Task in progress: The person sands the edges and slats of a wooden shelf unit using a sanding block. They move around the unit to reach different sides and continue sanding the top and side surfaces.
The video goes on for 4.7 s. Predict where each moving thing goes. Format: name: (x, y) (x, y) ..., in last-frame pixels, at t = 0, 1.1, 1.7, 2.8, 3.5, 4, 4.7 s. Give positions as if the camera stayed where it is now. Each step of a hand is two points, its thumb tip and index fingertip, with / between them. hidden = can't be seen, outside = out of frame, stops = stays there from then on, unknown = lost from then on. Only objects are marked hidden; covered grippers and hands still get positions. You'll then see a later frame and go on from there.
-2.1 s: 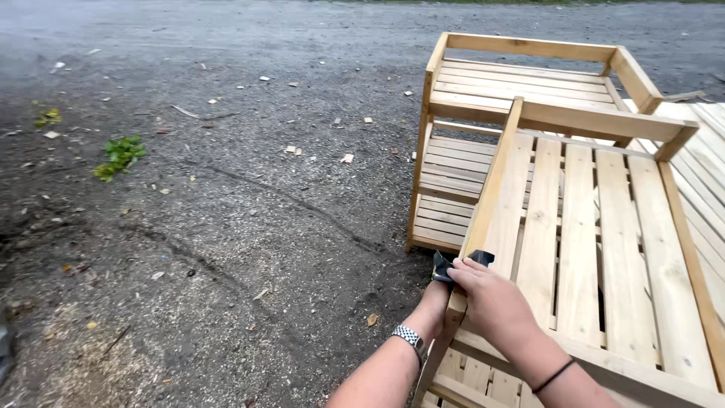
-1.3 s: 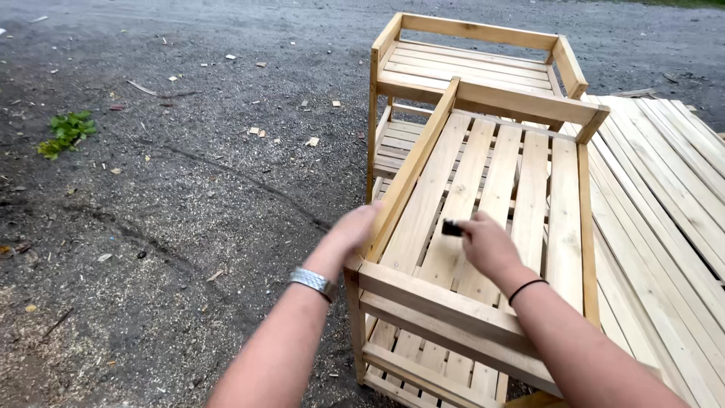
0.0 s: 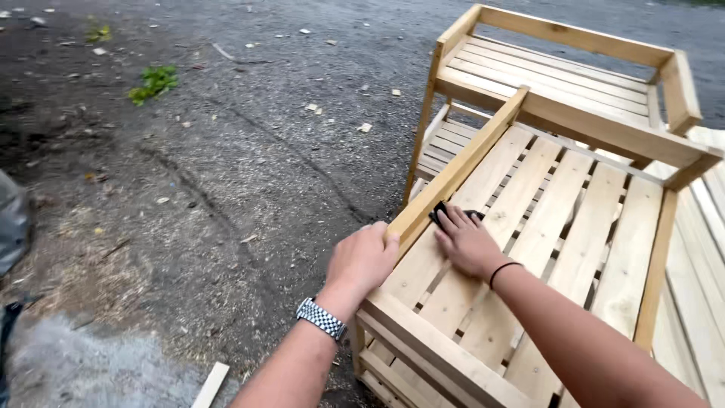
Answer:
sanding block wrapped in black sandpaper: (453, 215) (429, 278) (555, 278) (628, 375) outside outside outside
left hand: (393, 235)/(383, 239) (426, 254)/(408, 246) (496, 291)/(470, 275) (593, 337)/(575, 314) outside outside outside
right hand: (430, 238)/(433, 210) (426, 313)/(411, 271) (546, 324)/(543, 278) outside/(611, 377) outside outside outside

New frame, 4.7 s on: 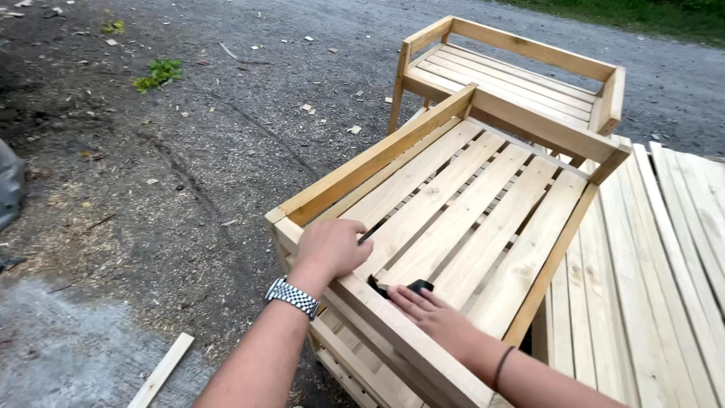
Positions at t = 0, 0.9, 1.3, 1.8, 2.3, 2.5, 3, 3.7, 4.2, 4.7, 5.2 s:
sanding block wrapped in black sandpaper: (400, 290) (461, 297) (477, 282) (494, 291) (471, 356) (523, 317) (560, 284) (499, 269) (529, 275) (600, 225) (596, 213)
left hand: (371, 243)/(365, 235) (370, 254)/(364, 244) (372, 255)/(369, 245) (369, 246)/(375, 237) (423, 339)/(414, 317) (412, 331)/(408, 325) (436, 298)/(418, 282) (432, 274)/(413, 262) (449, 279)/(428, 266) (464, 271)/(442, 255) (469, 258)/(442, 239)
right hand: (415, 304)/(392, 266) (463, 333)/(447, 298) (463, 308)/(458, 277) (480, 320)/(474, 284) (485, 390)/(458, 343) (517, 335)/(507, 302) (557, 304)/(540, 273) (503, 311)/(491, 289) (522, 325)/(521, 271) (589, 264)/(583, 226) (588, 247)/(581, 220)

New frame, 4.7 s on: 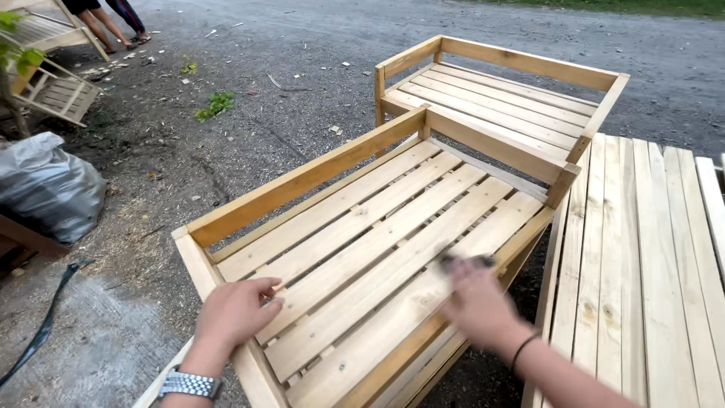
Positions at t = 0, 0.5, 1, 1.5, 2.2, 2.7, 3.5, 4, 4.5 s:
sanding block wrapped in black sandpaper: (464, 263) (481, 248) (448, 233) (501, 210) (403, 339) (404, 303) (468, 197) (426, 222) (387, 233)
left hand: (281, 301)/(278, 284) (326, 287)/(316, 267) (356, 266)/(325, 247) (375, 280)/(336, 259) (379, 280)/(343, 259) (365, 272)/(334, 253) (366, 266)/(326, 253) (371, 271)/(331, 257) (357, 247)/(319, 234)
right hand: (441, 305)/(453, 262) (460, 286)/(473, 255) (430, 271)/(442, 236) (484, 234)/(486, 212) (405, 405)/(398, 339) (405, 350)/(402, 300) (468, 231)/(463, 211) (430, 257)/(424, 222) (388, 273)/(384, 232)

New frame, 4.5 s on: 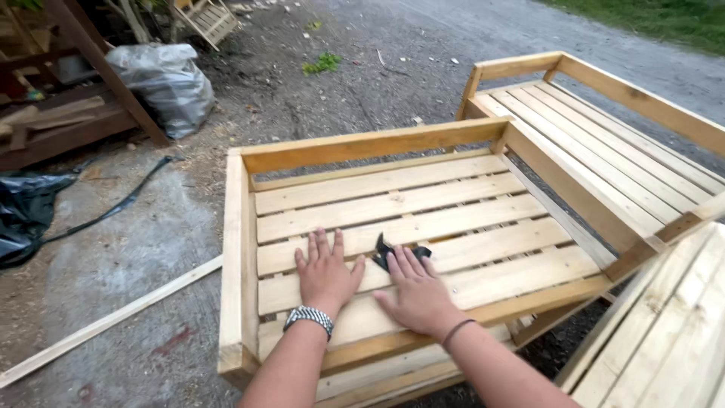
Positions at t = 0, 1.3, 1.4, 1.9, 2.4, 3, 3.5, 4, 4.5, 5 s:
sanding block wrapped in black sandpaper: (400, 254) (459, 223) (525, 203) (464, 207) (454, 209) (479, 176) (408, 191) (373, 220) (429, 211) (451, 205)
left hand: (363, 256)/(335, 228) (355, 252)/(321, 226) (352, 256)/(321, 229) (338, 268)/(311, 244) (331, 266)/(288, 247) (333, 262)/(291, 244) (336, 277)/(293, 255) (338, 287)/(293, 265) (339, 289)/(294, 267) (333, 275)/(292, 256)
right hand: (383, 292)/(398, 252) (446, 255)/(455, 222) (496, 221)/(510, 198) (448, 233)/(455, 207) (441, 242)/(451, 210) (455, 193)/(465, 170) (393, 218)/(395, 192) (363, 260)/(374, 222) (415, 241)/(430, 204) (442, 217)/(451, 196)

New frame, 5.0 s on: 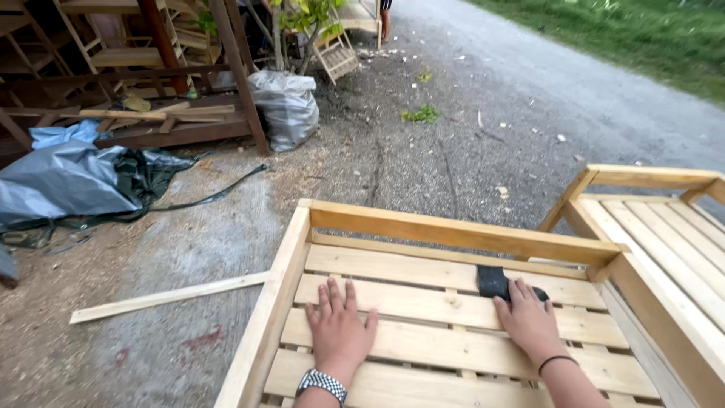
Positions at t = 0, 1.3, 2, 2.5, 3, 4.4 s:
sanding block wrapped in black sandpaper: (506, 286) (494, 289) (487, 326) (471, 327) (487, 330) (495, 350)
left hand: (374, 311)/(345, 282) (480, 298)/(485, 288) (487, 328)/(485, 314) (482, 323)/(483, 310) (467, 318)/(478, 310) (501, 335)/(507, 341)
right hand: (493, 295)/(509, 277) (525, 283)/(502, 276) (499, 317)/(497, 308) (482, 337)/(479, 329) (506, 330)/(493, 306) (513, 327)/(504, 291)

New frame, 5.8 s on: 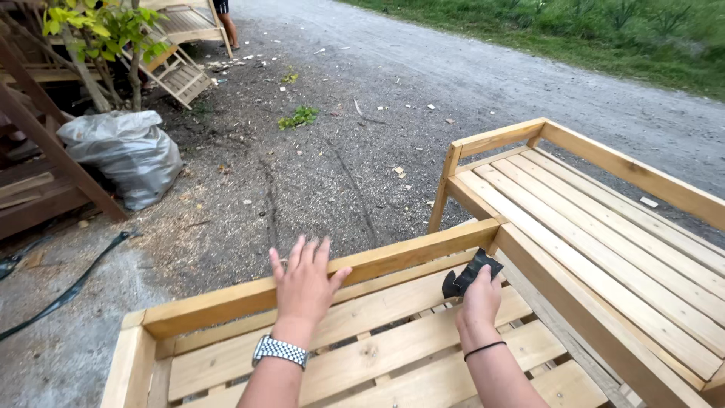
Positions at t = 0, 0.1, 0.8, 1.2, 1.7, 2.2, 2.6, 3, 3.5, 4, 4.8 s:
sanding block wrapped in black sandpaper: (472, 275) (477, 272) (450, 241) (447, 239) (492, 239) (474, 243) (484, 262) (487, 268) (459, 278) (478, 260) (469, 269)
left hand: (351, 267)/(329, 244) (349, 267)/(326, 254) (346, 266)/(322, 269) (344, 265)/(320, 267) (353, 277)/(327, 279) (355, 280)/(328, 281) (360, 288)/(332, 290) (363, 295)/(335, 297) (361, 293)/(334, 294) stops
right hand: (490, 264)/(484, 257) (497, 259)/(493, 252) (461, 217)/(472, 244) (457, 215)/(455, 237) (484, 222)/(479, 245) (478, 217)/(480, 248) (503, 235)/(494, 254) (496, 251)/(496, 256) (475, 246)/(475, 246) (491, 239)/(485, 242) (492, 255)/(483, 248)

